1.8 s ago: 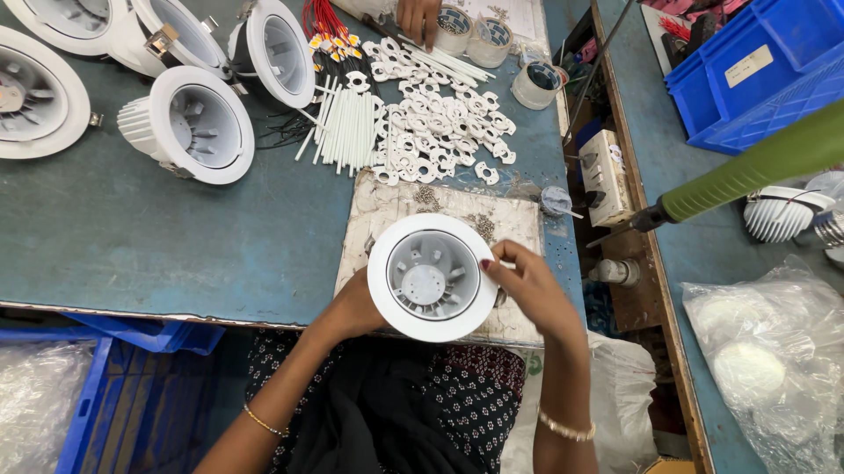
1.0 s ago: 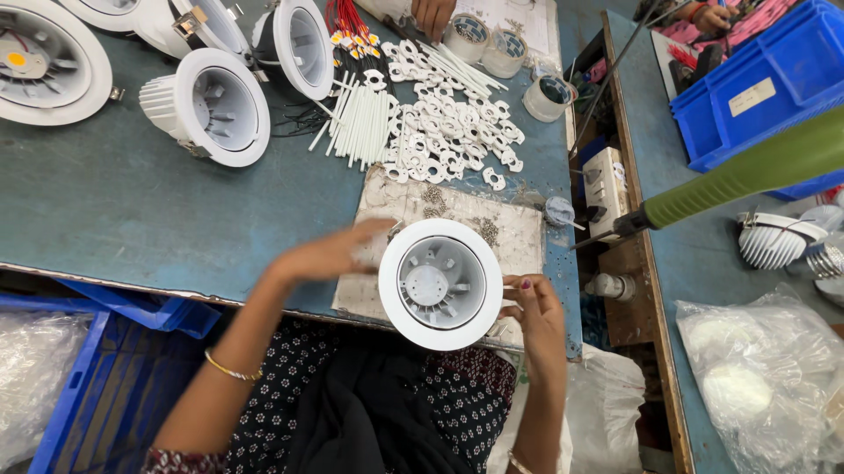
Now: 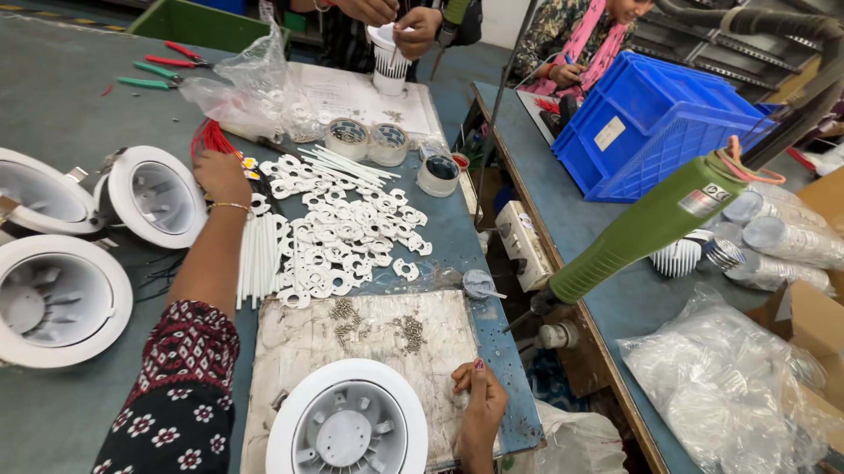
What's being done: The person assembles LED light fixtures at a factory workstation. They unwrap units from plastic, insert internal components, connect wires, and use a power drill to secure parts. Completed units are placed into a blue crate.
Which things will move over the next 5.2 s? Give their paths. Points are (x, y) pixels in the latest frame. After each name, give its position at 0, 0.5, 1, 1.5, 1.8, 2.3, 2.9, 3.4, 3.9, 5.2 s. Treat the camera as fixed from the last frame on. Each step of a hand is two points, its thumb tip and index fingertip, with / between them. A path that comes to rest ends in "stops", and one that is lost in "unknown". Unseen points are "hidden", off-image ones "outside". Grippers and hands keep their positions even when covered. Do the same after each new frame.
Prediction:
LED chip with red and black wires: hidden hidden hidden hidden outside (492, 455) (494, 455) (492, 450) (480, 422) (473, 421)
thin white paste applicator stick: (493, 292) (493, 292) (493, 292) (493, 292) (493, 290) (493, 286) (492, 281) (494, 293) (519, 366) (484, 437)
left hand: (226, 160)/(214, 161) (231, 128)/(221, 126) (305, 351)/(333, 321) outside outside (483, 461)/(479, 457) (485, 459)/(481, 457) (481, 455)/(477, 452) (470, 431)/(472, 432) (461, 426)/(461, 427)
right hand: (479, 365)/(458, 382) (479, 370)/(462, 387) (478, 370)/(464, 394) (521, 318)/(528, 290) (503, 294)/(504, 284) (502, 293)/(500, 287) (500, 283)/(498, 284) (514, 292)/(506, 292) (544, 374)/(536, 367) (498, 468)/(495, 459)

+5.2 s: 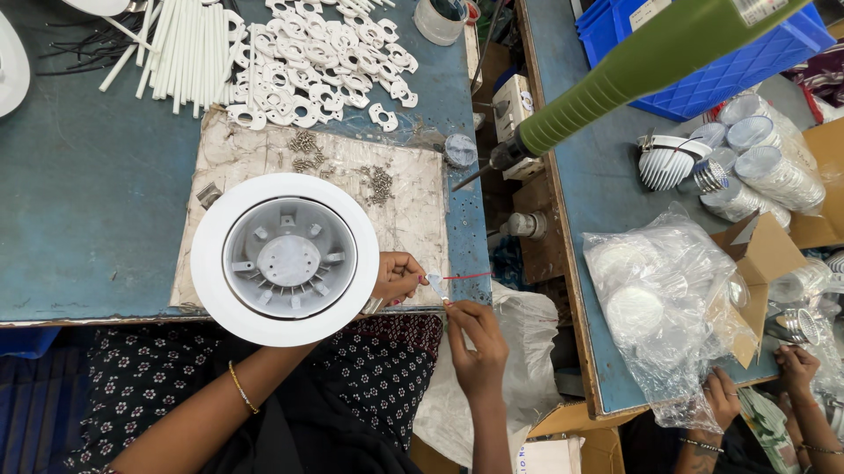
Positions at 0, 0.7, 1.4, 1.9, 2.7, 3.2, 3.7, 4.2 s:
LED chip with red and black wires: (434, 279) (436, 280) (434, 282) (434, 281) (437, 282) (443, 289) (427, 402) (316, 263)
thin white paste applicator stick: (442, 294) (446, 289) (443, 293) (436, 296) (492, 168) hidden hidden hidden
left hand: (422, 281)/(421, 283) (422, 285)/(421, 288) (419, 283)/(420, 286) (420, 281)/(418, 286) (424, 285)/(421, 289) (427, 291)/(427, 296) (379, 434)/(390, 414) (238, 284)/(219, 270)
right hand: (451, 316)/(451, 308) (455, 307)/(456, 297) (449, 319)/(451, 308) (437, 323)/(439, 313) (509, 167)/(508, 167) (498, 217)/(495, 215) (436, 424)/(414, 398) (354, 287)/(295, 264)

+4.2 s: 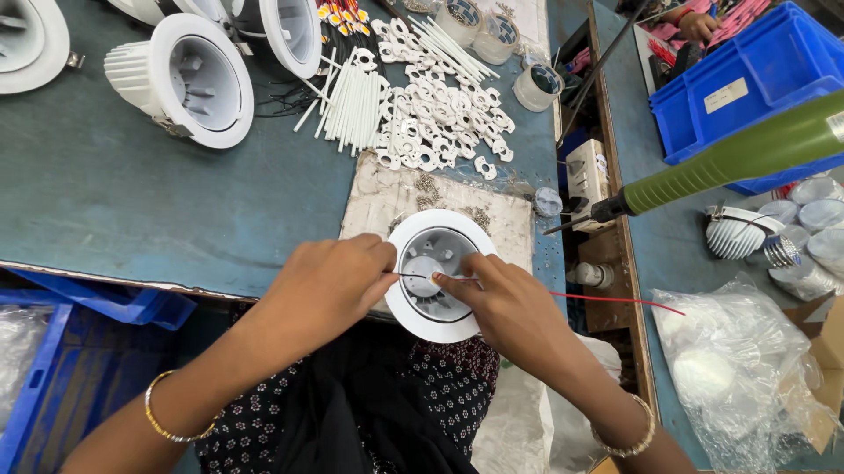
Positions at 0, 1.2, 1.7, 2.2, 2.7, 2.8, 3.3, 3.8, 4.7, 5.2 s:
LED chip with red and black wires: (433, 276) (421, 278) (421, 278) (421, 278) (421, 278) (421, 278) (416, 284) (422, 283) stops
white plastic LED holder ring: (484, 167) (475, 166) (500, 144) (413, 265) (415, 276) (416, 278) (418, 289) (425, 288) stops
left hand: (399, 283)/(383, 270) (232, 254)/(228, 243) (234, 249)/(232, 243) (291, 277)/(288, 264) (433, 291)/(431, 283) (434, 284)/(429, 278) (420, 261)/(425, 269) (437, 273)/(427, 273) (422, 273)/(415, 272) (421, 272)/(417, 273)
right hand: (476, 298)/(434, 273) (465, 167)/(487, 176) (502, 151)/(507, 150) (421, 277)/(426, 264) (543, 240)/(531, 249) (513, 247)/(500, 251) (490, 257)/(481, 264) stops

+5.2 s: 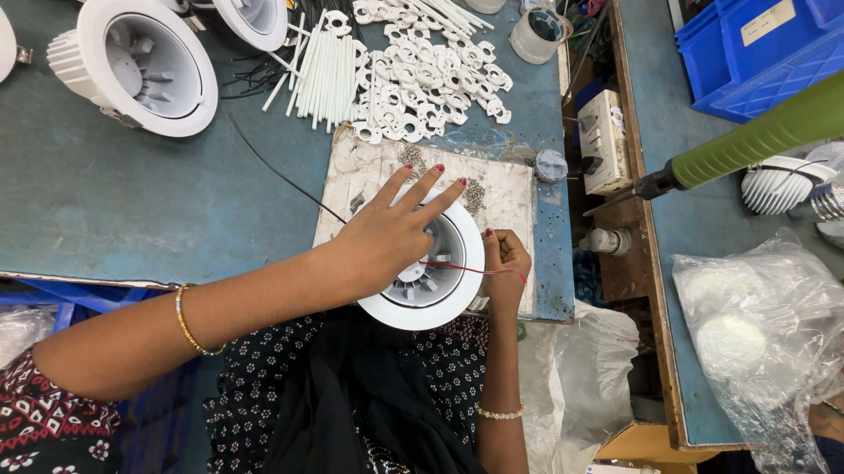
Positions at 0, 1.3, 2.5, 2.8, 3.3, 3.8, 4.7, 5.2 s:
left hand: (407, 252)/(402, 253) (404, 249)/(403, 252) (401, 258)/(408, 252) (401, 264)/(405, 255) (397, 271)/(405, 253) (393, 275)/(405, 251) stops
right hand: (490, 230)/(481, 236) (490, 231)/(481, 238) (486, 234)/(479, 239) (487, 234)/(480, 240) (505, 233)/(503, 229) (481, 234)/(488, 220) (472, 204)/(470, 188) (461, 194)/(464, 188)

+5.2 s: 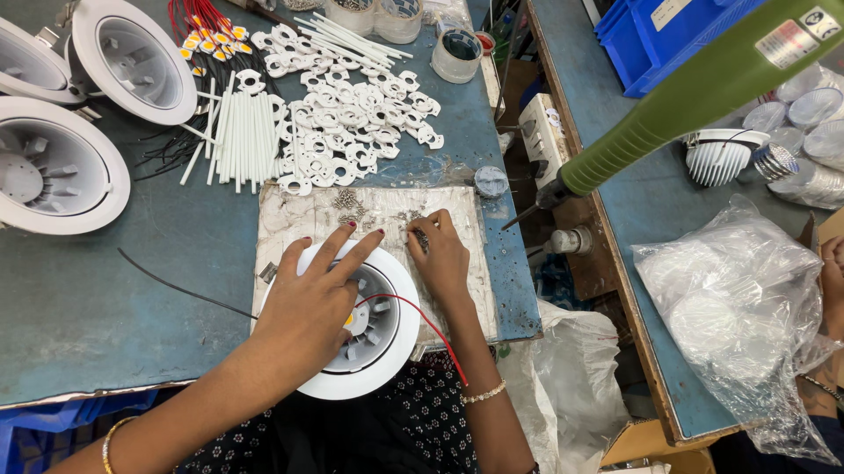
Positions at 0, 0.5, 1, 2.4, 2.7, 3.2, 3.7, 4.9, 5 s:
LED chip with red and black wires: (348, 320) (349, 324) (362, 316) (375, 305) (373, 301) (370, 303) (365, 305) (367, 312) (366, 313)
green electric screwdriver: (686, 99) (686, 99) (686, 99) (686, 99) (686, 99) (702, 158) (691, 343) (542, 231) (531, 220)
small metal screw: (419, 234) (448, 236) (410, 411) hidden hidden hidden hidden hidden hidden
left hand: (343, 338)/(347, 302) (340, 339)/(347, 306) (342, 327)/(349, 313) (359, 321)/(364, 295) (357, 322)/(358, 306) (355, 324)/(353, 307) stops
right hand: (406, 231)/(408, 224) (450, 235)/(450, 227) (419, 428)/(415, 411) (369, 318)/(366, 302) (621, 173)/(714, 165) (828, 158)/(755, 119) outside/(678, 335) (586, 310)/(454, 260) (569, 291)/(441, 243)

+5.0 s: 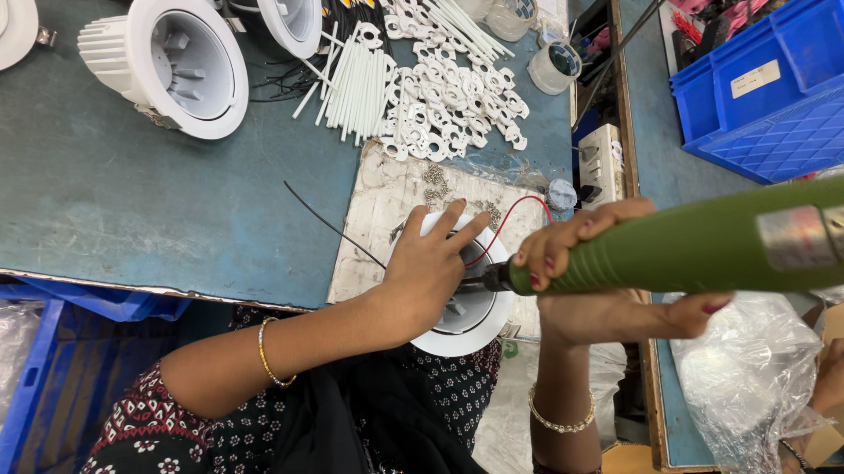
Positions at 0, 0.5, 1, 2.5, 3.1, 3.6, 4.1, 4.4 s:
white plastic LED holder ring: hidden hidden hidden (450, 165) (482, 297) (453, 300) stops
green electric screwdriver: (679, 248) (690, 225) (780, 235) (778, 367) (752, 344) (743, 345) stops
left hand: (436, 292)/(442, 279) (442, 292)/(448, 276) (437, 288)/(443, 275) (437, 146)/(442, 156) (460, 318)/(464, 278) (429, 305)/(436, 290) (430, 304)/(438, 284) (430, 302)/(438, 282)
right hand: (730, 317)/(596, 246) (734, 302)/(589, 230) outside/(675, 252) outside/(730, 372) (832, 395)/(701, 345) (819, 397)/(695, 349) (808, 393)/(685, 346) (806, 395)/(683, 347)

